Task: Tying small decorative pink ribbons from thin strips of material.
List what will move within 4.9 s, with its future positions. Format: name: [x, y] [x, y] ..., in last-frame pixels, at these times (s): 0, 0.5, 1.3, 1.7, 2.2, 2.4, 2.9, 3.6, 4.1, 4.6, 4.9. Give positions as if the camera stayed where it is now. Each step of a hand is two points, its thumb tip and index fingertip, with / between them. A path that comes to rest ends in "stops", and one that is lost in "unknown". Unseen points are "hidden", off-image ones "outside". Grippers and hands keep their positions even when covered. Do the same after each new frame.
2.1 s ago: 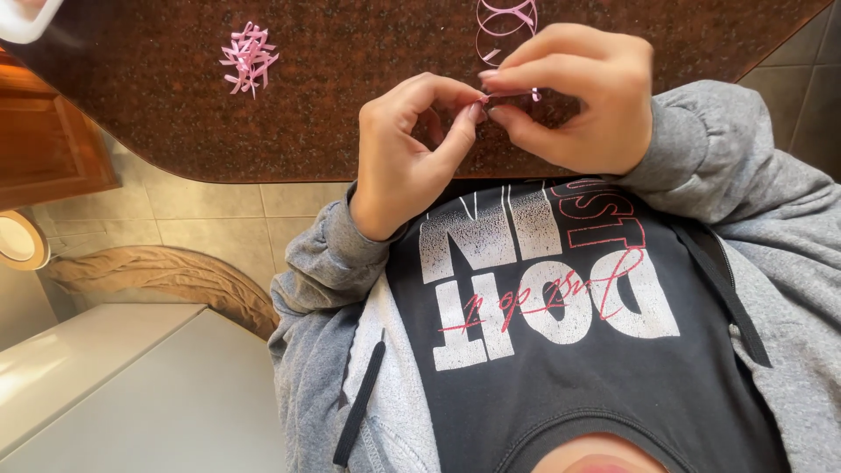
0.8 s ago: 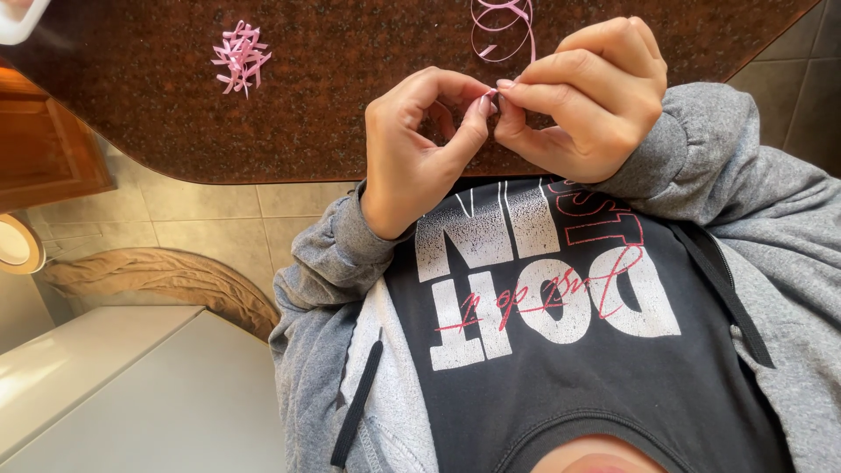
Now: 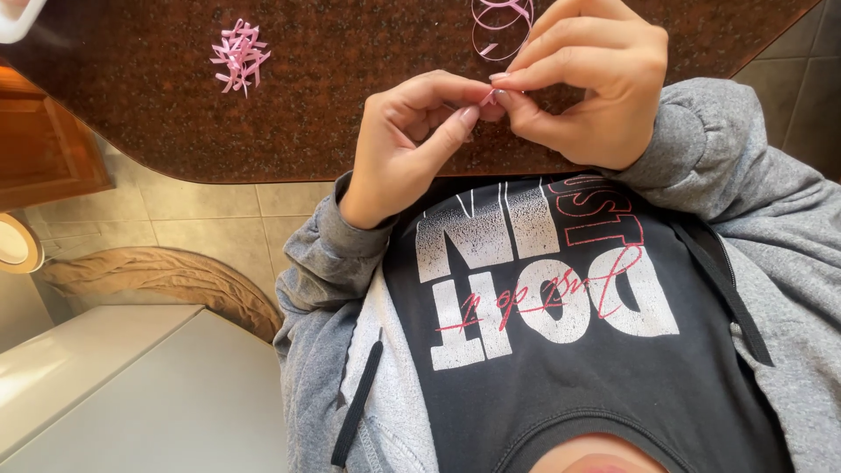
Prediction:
long curly pink ribbon: [520, 37] [521, 37] [524, 39] [519, 38] [520, 37] [521, 31] [526, 37] [524, 34] [526, 35] [514, 62] [506, 20]
left hand: [476, 111]/[491, 95] [488, 103]/[488, 93] [495, 105]/[495, 93] [498, 95]/[501, 93] [481, 87]/[483, 85] [477, 84]/[480, 82] [474, 86]/[479, 88] [485, 97]/[488, 91] [486, 96]/[482, 68] [484, 106]/[470, 74] [478, 112]/[470, 88]
right hand: [488, 80]/[499, 83] [490, 84]/[498, 86] [499, 83]/[510, 83] [503, 73]/[517, 82] [487, 69]/[499, 76] [500, 68]/[504, 62] [500, 85]/[513, 90] [497, 82]/[505, 86] [509, 80]/[530, 92] [502, 106]/[504, 57] [485, 118]/[484, 100]

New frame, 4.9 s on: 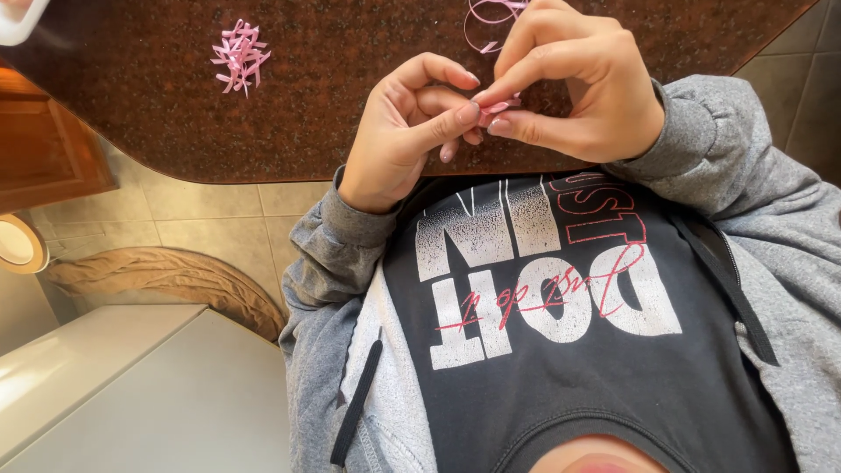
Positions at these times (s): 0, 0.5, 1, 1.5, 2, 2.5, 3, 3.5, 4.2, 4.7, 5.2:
long curly pink ribbon: [502, 21] [506, 26] [506, 29] [503, 27] [510, 32] stops
left hand: [475, 113]/[468, 88] [491, 107]/[489, 99] [475, 98]/[480, 95] [467, 99]/[468, 109] [465, 99]/[467, 104] [479, 106]/[442, 79] [482, 111]/[449, 83] [469, 94]/[476, 90] [470, 102]/[475, 103] [462, 102]/[463, 81] [477, 101]/[477, 96]
right hand: [482, 118]/[482, 100] [489, 80]/[505, 81] [486, 87]/[502, 87] [500, 101]/[492, 96] [502, 84]/[510, 88] [493, 97]/[491, 72] [494, 84]/[498, 82] [489, 99]/[496, 82] [490, 95]/[495, 91] [508, 74]/[520, 90] [502, 102]/[496, 79]

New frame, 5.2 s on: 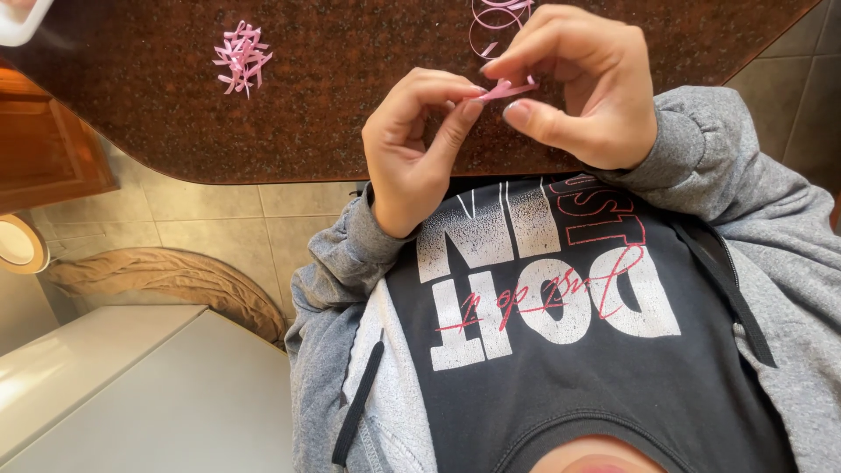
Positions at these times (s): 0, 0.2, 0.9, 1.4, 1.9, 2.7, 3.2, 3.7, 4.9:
left hand: [476, 102]/[476, 96] [476, 102]/[476, 99] [485, 104]/[487, 107] [483, 111]/[480, 88] [474, 98]/[477, 101] [459, 92]/[464, 93] [479, 102]/[479, 79] [478, 100]/[481, 100] [490, 103]/[492, 88]
right hand: [502, 103]/[495, 79] [483, 93]/[489, 89] [496, 89]/[499, 87] [502, 80]/[507, 83] [497, 90]/[500, 85] [482, 99]/[484, 74] [490, 92]/[504, 90] [479, 107]/[484, 78] [486, 103]/[503, 101]

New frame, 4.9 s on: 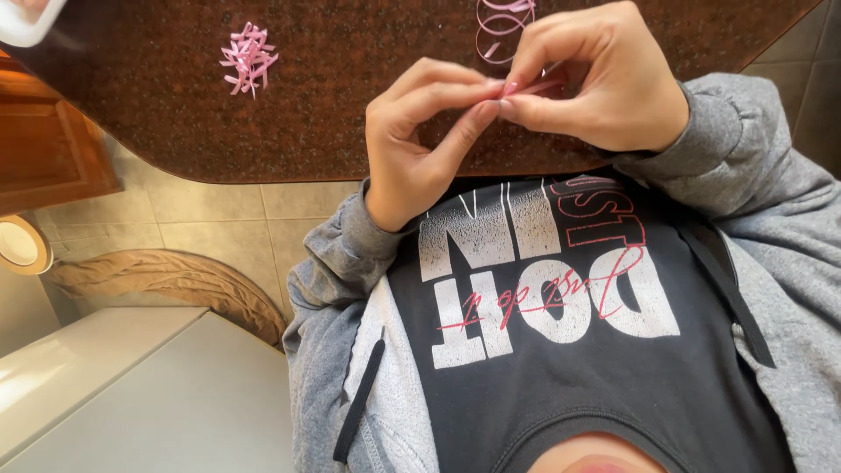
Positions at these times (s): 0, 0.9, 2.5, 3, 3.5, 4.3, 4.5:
long curly pink ribbon: [509, 33] [514, 33] [519, 29] [520, 40] [521, 51] [513, 52] [513, 55]
left hand: [494, 105]/[496, 90] [441, 84]/[462, 65] [470, 86]/[478, 81] [461, 86]/[457, 99] [448, 90]/[454, 92] [467, 131]/[445, 136] [466, 137]/[441, 140]
right hand: [490, 105]/[507, 103] [507, 88]/[515, 87] unknown

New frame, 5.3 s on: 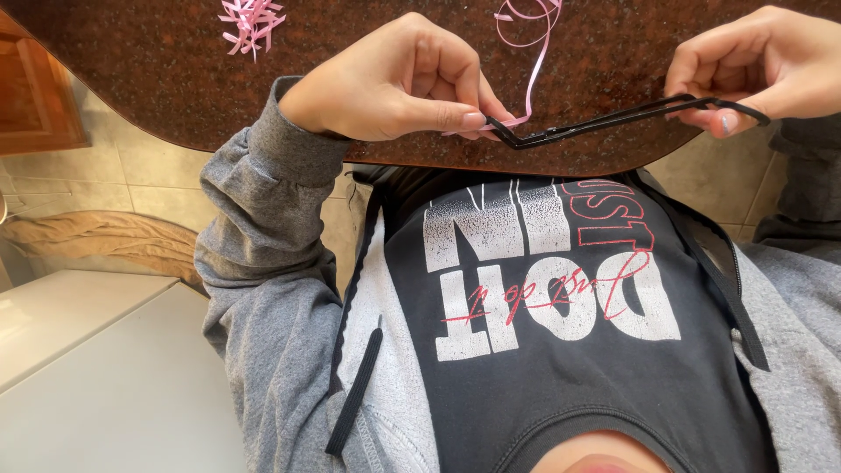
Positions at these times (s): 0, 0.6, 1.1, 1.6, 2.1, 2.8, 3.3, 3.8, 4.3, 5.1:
long curly pink ribbon: [543, 41] [538, 21] stops
black wick trimmer scissors: [620, 118] [623, 79] [666, 16] [691, 16] [606, 25] [480, 52] outside [587, 106] [582, 106] [572, 93]
small pink ribbon bow: hidden [468, 77] [442, 59] [392, 11] [539, 53] [543, 80] [553, 68] [496, 58] [496, 53] [493, 43]
left hand: [486, 130]/[464, 127] [483, 68]/[468, 80] [450, 44]/[442, 52] outside/[384, 33] [531, 52]/[535, 60] [554, 90]/[553, 87] [540, 78]/[534, 74] [487, 58]/[474, 71] [487, 57]/[472, 74] [484, 49]/[465, 70]
right hand: [712, 131]/[687, 124] [704, 107]/[683, 92] [734, 60]/[702, 40] [731, 71]/[700, 41] [549, 89]/[584, 55] [563, 93]/[578, 56] [583, 58]/[585, 43] [685, 175]/[624, 122] [662, 173]/[610, 128] [640, 158]/[618, 108]

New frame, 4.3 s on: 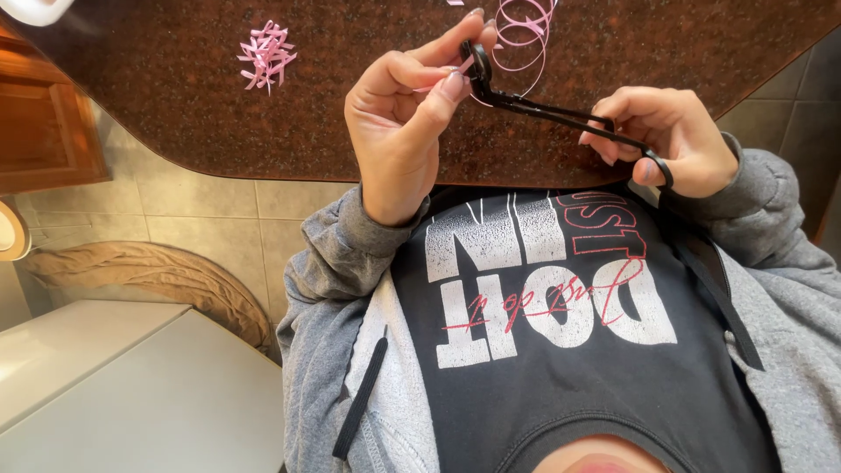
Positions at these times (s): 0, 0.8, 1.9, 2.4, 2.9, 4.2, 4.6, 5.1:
black wick trimmer scissors: [559, 116] [552, 104] [607, 12] [578, 30] [569, 31] outside stops
small pink ribbon bow: [459, 72] [454, 63] [371, 37] [356, 47] [299, 48] stops
left hand: [455, 76]/[442, 92] [452, 69]/[436, 89] [375, 41]/[370, 37] [359, 44]/[355, 36] unknown
right hand: [639, 173]/[592, 134] [623, 161]/[601, 116] [649, 40]/[598, 57] [617, 71]/[581, 69] [619, 81]/[584, 72] outside [505, 155]/[501, 87] [502, 139]/[499, 137]

